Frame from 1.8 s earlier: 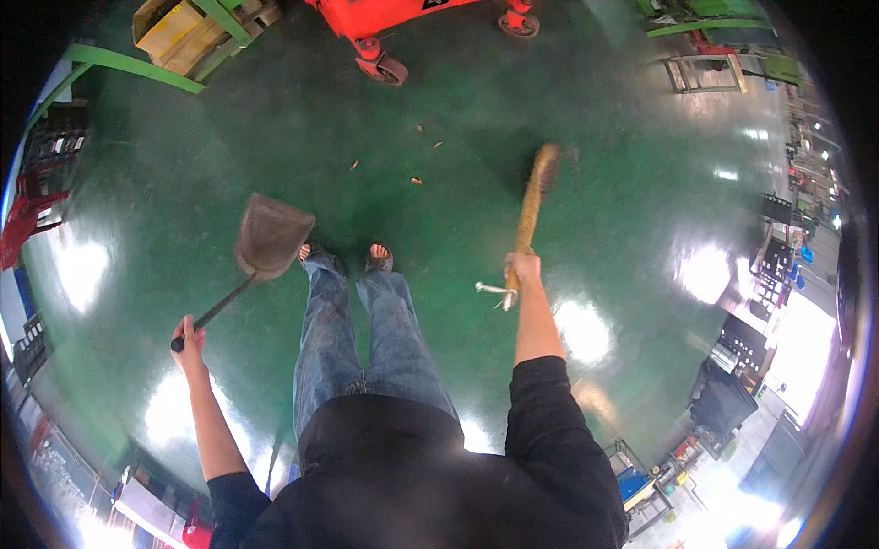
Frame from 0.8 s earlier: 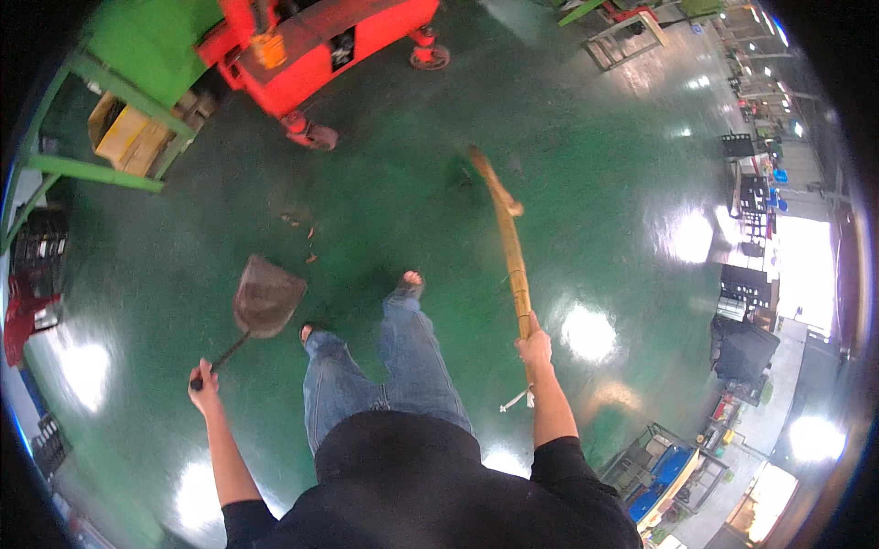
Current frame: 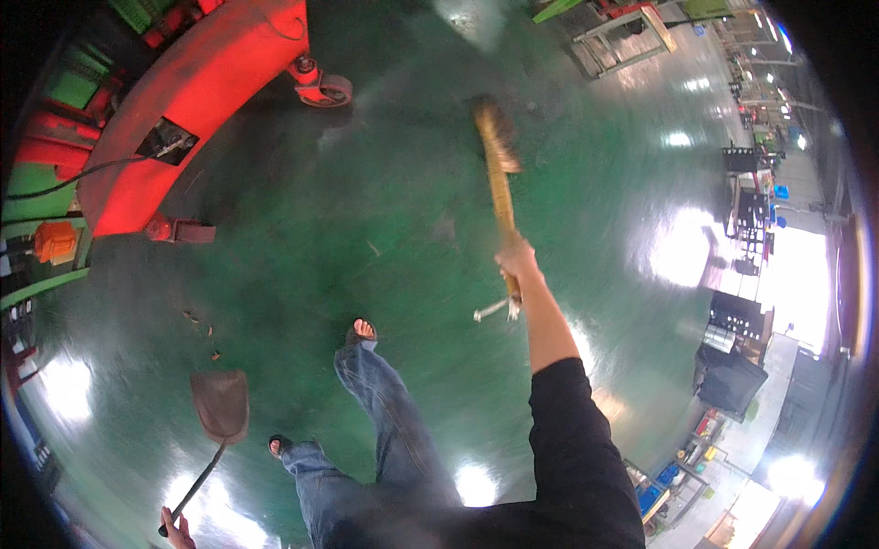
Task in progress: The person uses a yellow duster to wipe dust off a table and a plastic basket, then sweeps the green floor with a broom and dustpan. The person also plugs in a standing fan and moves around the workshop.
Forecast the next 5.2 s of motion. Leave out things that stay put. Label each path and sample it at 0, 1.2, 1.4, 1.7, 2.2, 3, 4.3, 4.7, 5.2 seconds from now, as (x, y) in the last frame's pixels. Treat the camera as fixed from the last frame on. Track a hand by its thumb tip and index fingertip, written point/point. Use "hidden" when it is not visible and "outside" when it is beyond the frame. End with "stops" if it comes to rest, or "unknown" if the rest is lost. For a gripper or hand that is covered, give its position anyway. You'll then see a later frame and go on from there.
straw broom with yellow handle: (501, 199) (149, 402) (158, 394) (216, 446) (223, 497) (242, 511) (257, 512) outside (244, 548)
gray long-handled dustpan: (221, 408) (179, 486) (177, 488) (177, 490) (190, 484) (213, 505) outside outside outside
left hand: (162, 508)/(161, 505) (181, 513)/(186, 512) (177, 506)/(181, 505) (170, 501)/(173, 499) (185, 506)/(188, 504) (214, 531)/(219, 530) outside outside outside
right hand: (498, 259)/(507, 239) (195, 444)/(177, 406) (204, 426)/(187, 393) (284, 494)/(264, 462) (310, 548)/(281, 520) outside/(295, 529) (323, 547)/(301, 522) outside outside

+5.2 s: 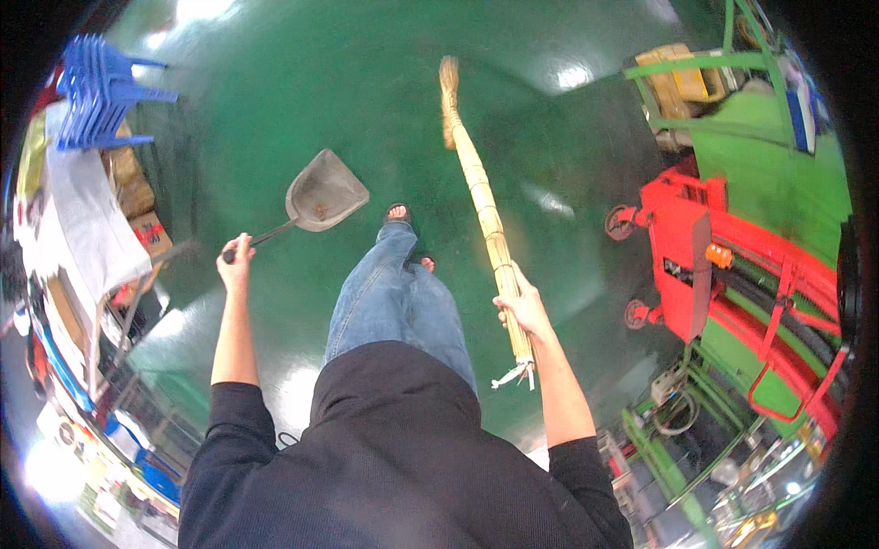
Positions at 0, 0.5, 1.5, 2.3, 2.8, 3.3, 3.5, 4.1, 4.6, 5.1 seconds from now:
straw broom with yellow handle: (482, 199) (391, 305) outside outside outside (675, 110) (682, 108) (643, 19) (625, 5) (629, 11)
gray long-handled dustpan: (324, 194) (255, 252) (342, 86) outside outside outside outside outside outside outside
left hand: (242, 236)/(246, 238) (159, 352)/(173, 355) (196, 179)/(212, 191) outside outside outside outside unknown
right hand: (497, 303)/(511, 264) (448, 339)/(432, 315) (572, 26)/(565, 19) outside outside (676, 141)/(681, 146) (660, 105)/(662, 107) (651, 40)/(653, 47) (623, 15)/(630, 25) (611, 2)/(620, 18)

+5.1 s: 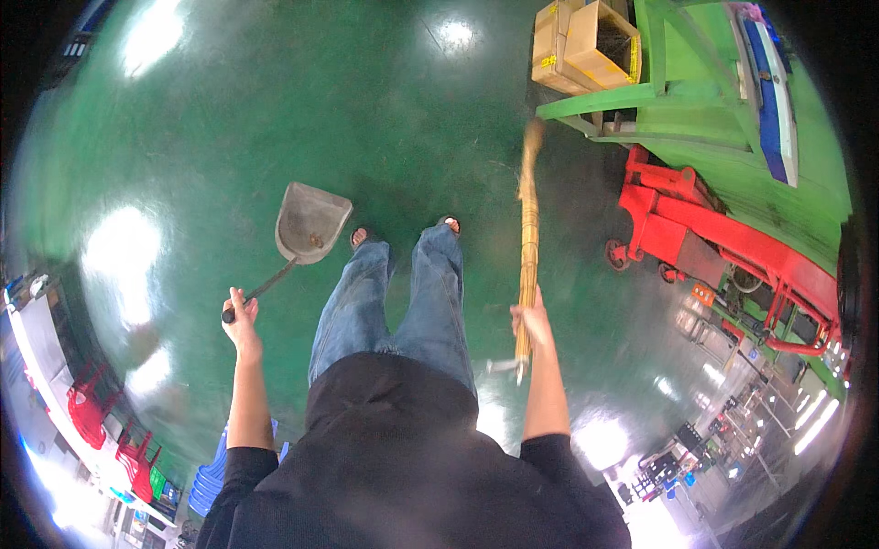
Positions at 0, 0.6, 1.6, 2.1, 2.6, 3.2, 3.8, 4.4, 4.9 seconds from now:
straw broom with yellow handle: (529, 240) (407, 190) (307, 102) (281, 186) (344, 37) outside outside outside outside
gray long-handled dustpan: (309, 224) (292, 231) (257, 237) (250, 258) (238, 199) (200, 83) (207, 36) (264, 12) outside
left hand: (232, 291)/(241, 294) (216, 295)/(226, 299) (214, 325)/(226, 330) (218, 331)/(229, 333) (189, 305)/(201, 307) (138, 170)/(148, 174) (140, 95)/(144, 103) (167, 55)/(172, 66) (180, 24)/(180, 42)
right hand: (515, 304)/(528, 281) (401, 272)/(415, 244) (307, 124)/(312, 127) (327, 228)/(329, 197) (390, 57)/(392, 55) outside outside outside outside

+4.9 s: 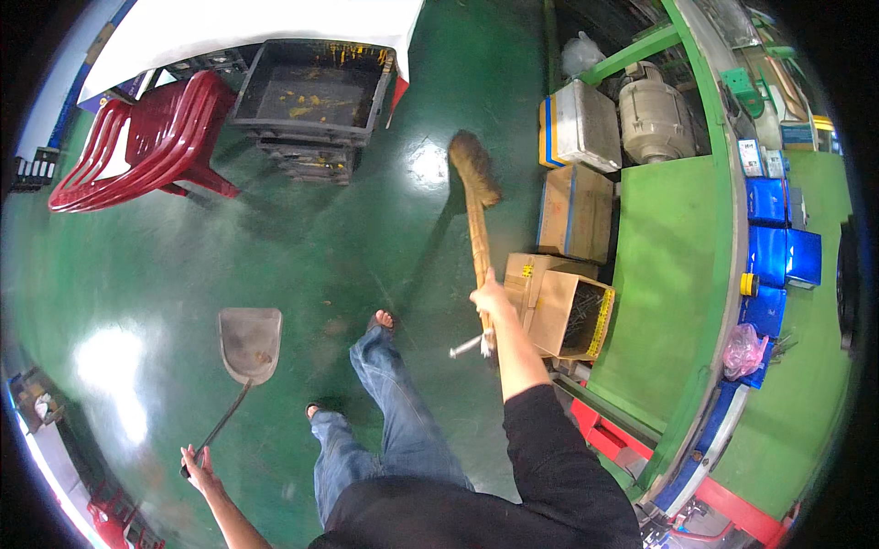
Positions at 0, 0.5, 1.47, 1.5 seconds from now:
straw broom with yellow handle: (478, 236) (372, 386) (379, 459) (372, 460)
gray long-handled dustpan: (250, 346) (249, 402) (282, 454) (282, 454)
left hand: (181, 450)/(186, 448) (202, 461)/(208, 460) (239, 461)/(244, 463) (238, 460)/(243, 462)
right hand: (476, 296)/(492, 270) (409, 448)/(414, 412) (417, 507)/(420, 477) (410, 507)/(412, 478)

